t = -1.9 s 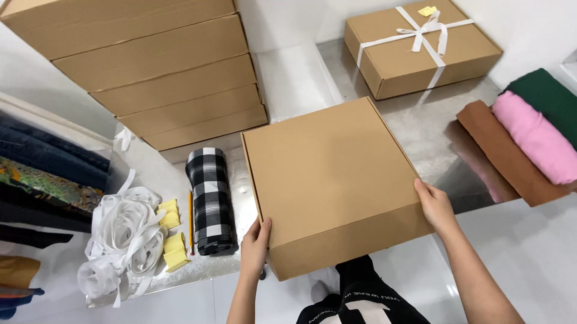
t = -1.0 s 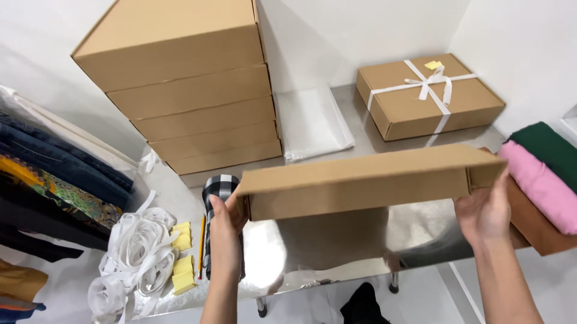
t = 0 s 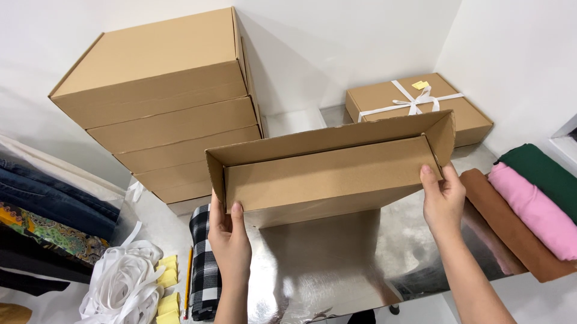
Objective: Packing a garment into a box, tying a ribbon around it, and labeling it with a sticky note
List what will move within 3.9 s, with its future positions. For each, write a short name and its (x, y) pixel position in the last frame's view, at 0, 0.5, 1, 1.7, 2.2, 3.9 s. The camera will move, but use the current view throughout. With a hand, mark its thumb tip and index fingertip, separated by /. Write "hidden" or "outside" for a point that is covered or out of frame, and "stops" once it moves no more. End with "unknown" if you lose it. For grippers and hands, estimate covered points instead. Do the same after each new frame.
brown cardboard mailer box: (329, 173) (324, 177) (319, 171) (327, 178) (329, 187) (332, 221)
left hand: (235, 205)/(215, 184) (232, 213)/(213, 196) (193, 159)/(216, 136) (168, 188)/(223, 187) (185, 185)/(223, 166) (158, 299)/(158, 290)
right hand: (426, 167)/(424, 173) (427, 172)/(435, 152) (463, 140)/(436, 120) (472, 123)/(427, 145) (452, 135)/(421, 133) (363, 209)/(362, 193)

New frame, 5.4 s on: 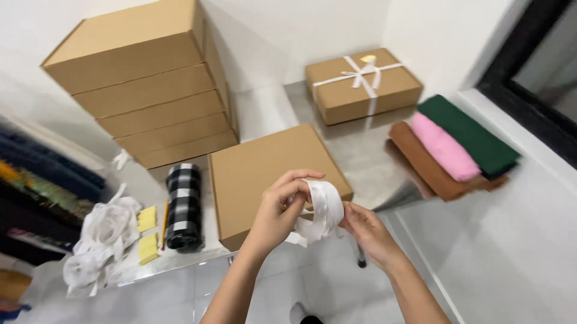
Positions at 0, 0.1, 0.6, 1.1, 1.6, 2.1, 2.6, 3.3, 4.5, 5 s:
long white ribbon: (321, 212) (349, 237) (412, 294) (440, 288) (441, 300) (394, 320) (405, 294) (379, 303) (419, 286) (457, 266)
left hand: (304, 193)/(316, 204) (342, 216)/(348, 225) (394, 272)/(418, 254) (351, 312)/(362, 306) (290, 289)/(298, 280) outside/(398, 312) (344, 307)/(361, 296) (371, 268)/(377, 267) (401, 274)/(414, 265) (482, 240)/(493, 235)
right hand: (344, 206)/(327, 201) (373, 233)/(356, 227) (434, 297)/(406, 308) (559, 293)/(529, 284) outside (424, 291)/(394, 285) (454, 290)/(444, 287) (448, 313)/(443, 305) (432, 297)/(425, 295) (485, 240)/(476, 244)

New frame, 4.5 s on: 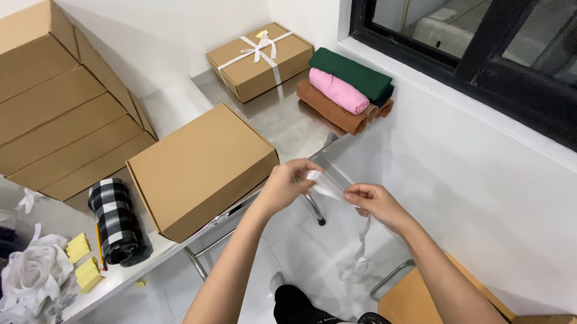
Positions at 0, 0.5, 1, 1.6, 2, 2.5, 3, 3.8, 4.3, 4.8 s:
long white ribbon: (332, 189) (345, 157) (326, 168) (315, 159) (337, 158) (345, 142) (371, 172) (307, 172) (234, 175) (203, 163)
left hand: (313, 184)/(321, 173) (353, 130)/(358, 123) (293, 132)/(291, 137) (255, 101)/(255, 114) (292, 90)/(288, 105) (324, 92)/(320, 106) (370, 141)/(365, 153) (280, 176)/(280, 179) (173, 202)/(175, 208) (127, 201)/(122, 212)
right hand: (345, 195)/(341, 198) (354, 129)/(351, 135) (375, 202)/(376, 199) (442, 202)/(434, 195) (458, 179)/(456, 169) (416, 200)/(411, 186) (377, 141)/(358, 161) (332, 164)/(335, 168) (284, 149)/(288, 153) (265, 128)/(270, 132)

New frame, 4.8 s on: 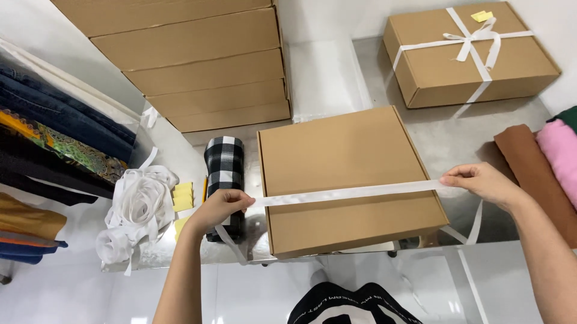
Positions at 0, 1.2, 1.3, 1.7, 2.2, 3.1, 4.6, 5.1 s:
brown cardboard mailer box: (347, 180) (344, 177) (345, 176) (352, 181) (383, 180) (380, 113) stops
long white ribbon: (347, 193) (341, 174) (341, 173) (343, 167) (360, 149) (458, 188) (363, 183) (358, 183)
left hand: (253, 200)/(245, 212) (260, 185)/(265, 192) (259, 183)/(264, 191) (259, 172)/(261, 182) (253, 174)/(257, 175) (265, 155)/(267, 160) (364, 180)/(366, 180) (366, 185)/(360, 180)
right hand: (441, 181)/(442, 187) (418, 162)/(413, 166) (417, 163)/(413, 165) (423, 173)/(419, 170) (459, 176)/(451, 171) (465, 157)/(458, 165) (363, 183)/(354, 185) (364, 177)/(372, 193)

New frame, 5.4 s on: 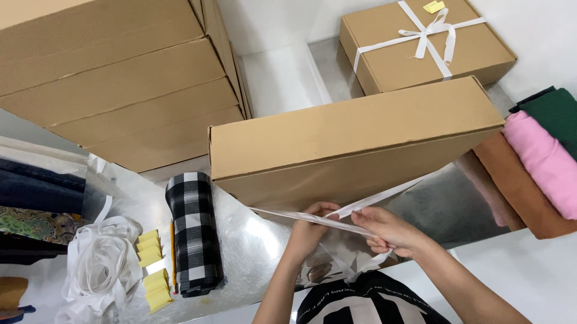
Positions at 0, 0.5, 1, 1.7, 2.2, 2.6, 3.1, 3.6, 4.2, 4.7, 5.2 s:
long white ribbon: (338, 221) (336, 228) (341, 220) (336, 214) (339, 214) (335, 215) (340, 210) (340, 217) (336, 157) (332, 174) (339, 174)
left hand: (335, 224)/(339, 207) (341, 229)/(345, 215) (336, 217)/(347, 217) (342, 214)/(345, 212) (345, 228)/(339, 206) (327, 222)/(322, 220) (327, 223)/(322, 222) (355, 228)/(349, 241) (299, 19)/(279, 1) (321, 105)/(300, 94) (320, 52)/(309, 9)
right hand: (349, 214)/(350, 228) (362, 238)/(355, 236) (383, 239)/(379, 247) (341, 212)/(333, 220) (345, 217)/(350, 213) (345, 212)/(350, 214) (353, 207)/(365, 207) (350, 201)/(359, 211) (351, 203)/(363, 208) stops

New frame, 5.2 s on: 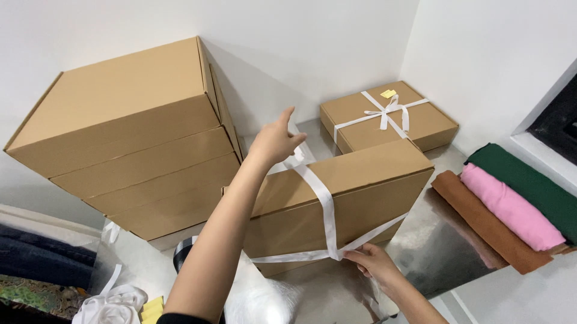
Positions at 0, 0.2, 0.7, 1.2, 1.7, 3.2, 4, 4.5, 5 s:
brown cardboard mailer box: (332, 202) (332, 202) (332, 202) (332, 202) (330, 197) (356, 199) (363, 251) (358, 247) (358, 256)
long white ribbon: (330, 227) (331, 232) (339, 240) (339, 228) (337, 225) (342, 241) (336, 218) (339, 221) (341, 243)
left hand: (303, 136)/(293, 109) (314, 204)/(293, 200) (341, 241)/(332, 249) (331, 172)/(313, 182) (326, 169)/(311, 174) (354, 225)/(345, 170) (344, 309)/(352, 232) (360, 293)/(371, 275) (380, 318)/(391, 304)
right hand: (345, 252)/(356, 257) (345, 255)/(349, 256) (343, 261)/(359, 268) (353, 256)/(346, 268) (336, 259)/(326, 265) (337, 268)/(330, 274) (353, 157)/(346, 160) (353, 129)/(344, 128) (408, 207)/(391, 200)

